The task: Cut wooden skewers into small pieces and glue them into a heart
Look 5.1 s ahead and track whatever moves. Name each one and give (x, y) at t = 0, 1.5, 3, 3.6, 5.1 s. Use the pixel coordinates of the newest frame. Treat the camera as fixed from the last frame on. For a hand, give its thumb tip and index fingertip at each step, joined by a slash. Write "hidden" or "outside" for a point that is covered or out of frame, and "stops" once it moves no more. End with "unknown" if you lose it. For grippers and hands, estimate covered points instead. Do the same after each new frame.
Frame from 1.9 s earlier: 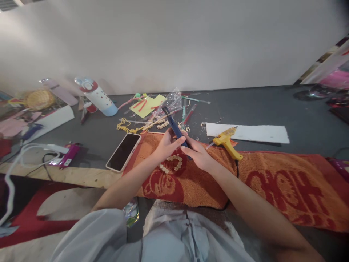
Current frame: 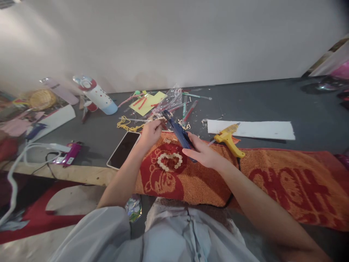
right hand: (182, 149)/(179, 138) (184, 152)/(183, 133) (189, 150)/(184, 130) (189, 149)/(183, 130) (188, 149)/(180, 135)

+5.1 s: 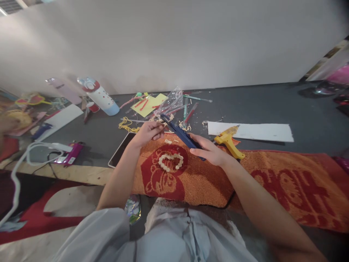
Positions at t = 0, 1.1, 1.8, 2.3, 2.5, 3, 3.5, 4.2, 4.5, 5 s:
blue-handled cutting pliers: (181, 134) (180, 133) (181, 131) (177, 125) (176, 127) (174, 128) (173, 127) (175, 128) (182, 129) (178, 133)
thin wooden skewer: (160, 125) (160, 126) (160, 124) (155, 119) (157, 118) (156, 119) (156, 120) (158, 120) (161, 121) (152, 123)
left hand: (165, 126)/(167, 132) (166, 127)/(165, 133) (165, 125)/(166, 130) (186, 140)/(185, 131) (185, 140)/(185, 131) (183, 138)/(182, 133) (183, 137)/(181, 133) (184, 138)/(183, 133) (176, 128)/(178, 133) (162, 126)/(164, 130)
right hand: (189, 150)/(181, 135) (189, 149)/(182, 134) (187, 146)/(182, 132) (182, 144)/(177, 130) (180, 145)/(176, 130) (178, 146)/(175, 131) (179, 145)/(175, 131) (179, 146)/(177, 138) (183, 144)/(181, 137) (181, 149)/(180, 141)

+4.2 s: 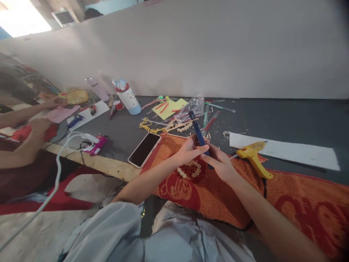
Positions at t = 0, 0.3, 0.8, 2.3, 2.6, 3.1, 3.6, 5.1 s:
blue-handled cutting pliers: (199, 135) (205, 136) (200, 140) (203, 143) (204, 142) (204, 142) (203, 142) (200, 135)
thin wooden skewer: (182, 124) (185, 125) (174, 126) (182, 129) (183, 130) (182, 129) (181, 129) (185, 125)
left hand: (209, 146)/(206, 140) (201, 135)/(200, 139) (183, 130)/(185, 134) (189, 130)/(190, 130) (186, 131)/(190, 133) (188, 131)/(189, 138) (184, 132)/(185, 138) (211, 145)/(206, 140)
right hand: (201, 153)/(198, 144) (205, 152)/(203, 145) (202, 156)/(201, 148) (205, 161)/(203, 147) (206, 160)/(204, 147) (207, 160)/(204, 146) (208, 157)/(202, 150) (202, 151)/(195, 142)

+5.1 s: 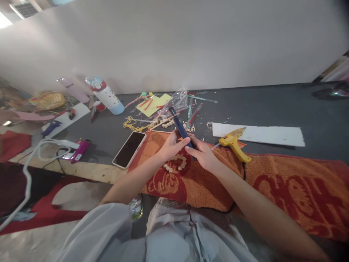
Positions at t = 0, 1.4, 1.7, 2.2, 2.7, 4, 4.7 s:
blue-handled cutting pliers: (181, 129) (178, 132) (178, 132) (182, 134) (181, 134) (182, 139) (182, 139)
thin wooden skewer: (165, 121) (155, 124) (155, 124) (156, 123) (156, 124) (163, 129) (164, 130)
left hand: (190, 138)/(188, 133) (163, 128)/(167, 128) (163, 130)/(167, 130) (166, 128)/(166, 133) (166, 128)/(166, 133) (169, 128)/(168, 130) (169, 130)/(167, 132)
right hand: (183, 145)/(178, 137) (182, 149)/(179, 140) (182, 150)/(179, 141) (185, 150)/(181, 143) (187, 148)/(181, 138) (190, 150)/(190, 139) (189, 151)/(191, 139)

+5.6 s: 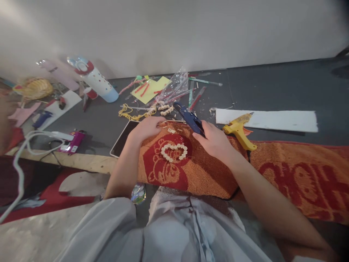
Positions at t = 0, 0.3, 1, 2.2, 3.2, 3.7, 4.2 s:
thin wooden skewer: (166, 122) (166, 122) (166, 122) (164, 121) (157, 138) stops
left hand: (158, 128)/(166, 127) (161, 127)/(166, 127) (164, 130)/(167, 129) (162, 119)/(162, 123) (162, 131)/(162, 131) stops

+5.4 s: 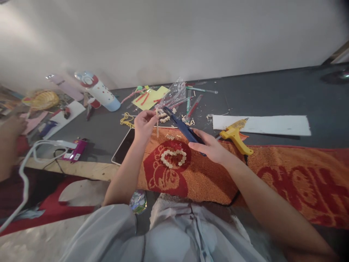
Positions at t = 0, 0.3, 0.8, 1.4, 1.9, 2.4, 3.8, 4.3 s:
thin wooden skewer: (158, 124) (157, 123) (158, 123) (159, 118) stops
left hand: (157, 116)/(156, 116) (157, 116)/(156, 115) (158, 117)/(157, 116) (161, 117)/(158, 114) (161, 118)/(145, 114) (161, 118)/(145, 114) (162, 121)/(165, 127) (162, 119)/(164, 124)

